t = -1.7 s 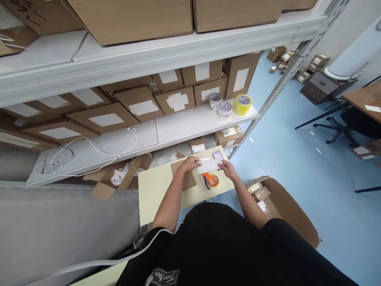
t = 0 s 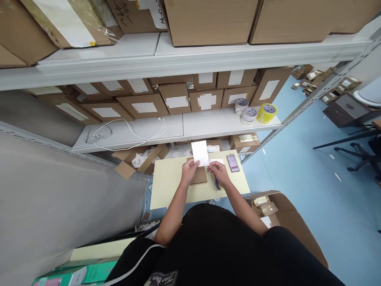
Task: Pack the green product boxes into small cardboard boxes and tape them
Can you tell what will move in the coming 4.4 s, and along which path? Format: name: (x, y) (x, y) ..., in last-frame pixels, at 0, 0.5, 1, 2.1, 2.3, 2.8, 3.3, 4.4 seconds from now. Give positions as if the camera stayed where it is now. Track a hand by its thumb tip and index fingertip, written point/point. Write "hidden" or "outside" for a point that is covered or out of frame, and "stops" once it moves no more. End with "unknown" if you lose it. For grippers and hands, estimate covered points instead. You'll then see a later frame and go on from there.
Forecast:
white adhesive label: (200, 153) (206, 165) (197, 162) (140, 175) (131, 177) (173, 166) (196, 170) (196, 168)
white label backing paper: hidden hidden hidden (125, 179) (132, 174) (124, 160) stops
left hand: (200, 161)/(200, 160) (205, 163)/(207, 164) (195, 162)/(197, 164) (96, 188)/(104, 185) (110, 183)/(116, 181) (168, 175)/(168, 171) (193, 175)/(190, 175) (199, 175)/(199, 167)
right hand: (209, 165)/(209, 167) (207, 165)/(207, 166) (198, 164)/(199, 166) unknown

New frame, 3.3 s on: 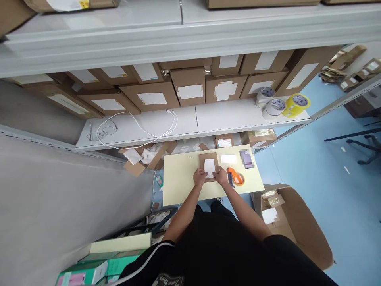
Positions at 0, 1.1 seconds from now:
left hand: (207, 173)/(204, 173) (213, 173)/(212, 163)

